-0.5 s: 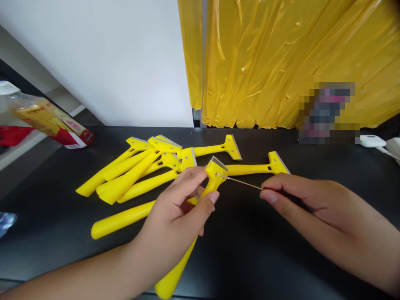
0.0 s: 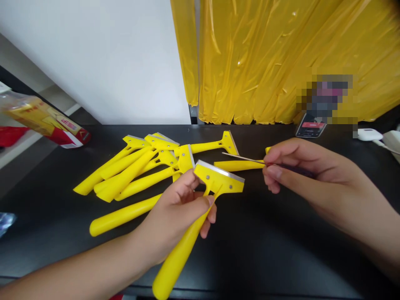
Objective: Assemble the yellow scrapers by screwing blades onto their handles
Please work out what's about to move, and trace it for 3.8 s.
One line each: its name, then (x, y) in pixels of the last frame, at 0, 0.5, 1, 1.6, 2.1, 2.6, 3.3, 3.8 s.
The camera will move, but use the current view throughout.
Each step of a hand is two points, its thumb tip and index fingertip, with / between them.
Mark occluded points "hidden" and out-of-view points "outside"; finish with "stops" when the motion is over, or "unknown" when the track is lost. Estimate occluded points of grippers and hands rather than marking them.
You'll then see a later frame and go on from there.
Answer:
red-handled screwdriver: (264, 163) (335, 154) (313, 164) (278, 198) (272, 200) (273, 190) (276, 178) hidden
yellow scraper: (193, 229) (202, 239) (191, 221) (194, 225) (196, 227) (196, 226) (196, 222) (193, 223)
left hand: (219, 194)/(216, 190) (230, 204)/(232, 212) (216, 188)/(216, 200) (221, 192)/(215, 209) (222, 195)/(217, 209) (221, 191)/(217, 204) (220, 187)/(217, 206) (222, 191)/(216, 210)
right hand: (269, 168)/(267, 161) (318, 141)/(303, 163) (309, 163)/(294, 154) (272, 214)/(272, 201) (266, 211)/(270, 207) unknown

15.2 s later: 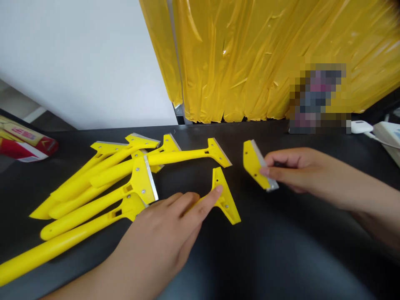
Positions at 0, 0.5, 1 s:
yellow scraper: (209, 200) (200, 205) (208, 200)
yellow blade clamp plate: (254, 165) (261, 153) (254, 155)
metal scraper blade: (264, 165) (272, 151) (264, 144)
left hand: (195, 218)/(222, 192) (179, 224)/(224, 207) (192, 219)/(222, 190)
right hand: (257, 177)/(267, 183) (273, 146)/(277, 162) (261, 164)/(261, 168)

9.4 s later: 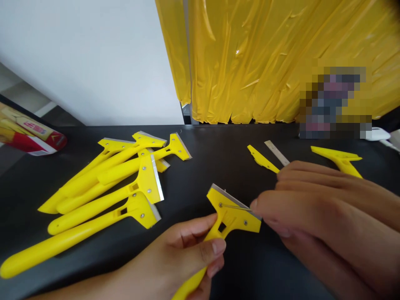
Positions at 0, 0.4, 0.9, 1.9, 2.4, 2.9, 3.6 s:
red-handled screwdriver: (251, 210) (271, 215) (266, 215) (266, 210) (266, 208) (306, 157) hidden
yellow scraper: (205, 257) (207, 258) (207, 254) (206, 251) (207, 252) (189, 249) (209, 211)
left hand: (232, 240)/(217, 252) (234, 239)/(222, 257) (231, 234)/(222, 249) (231, 232)/(220, 249) (230, 232)/(221, 246) (209, 223)/(215, 226) (190, 221)/(214, 195)
right hand: (275, 224)/(256, 221) (282, 217)/(257, 211) (269, 220)/(250, 212) unknown

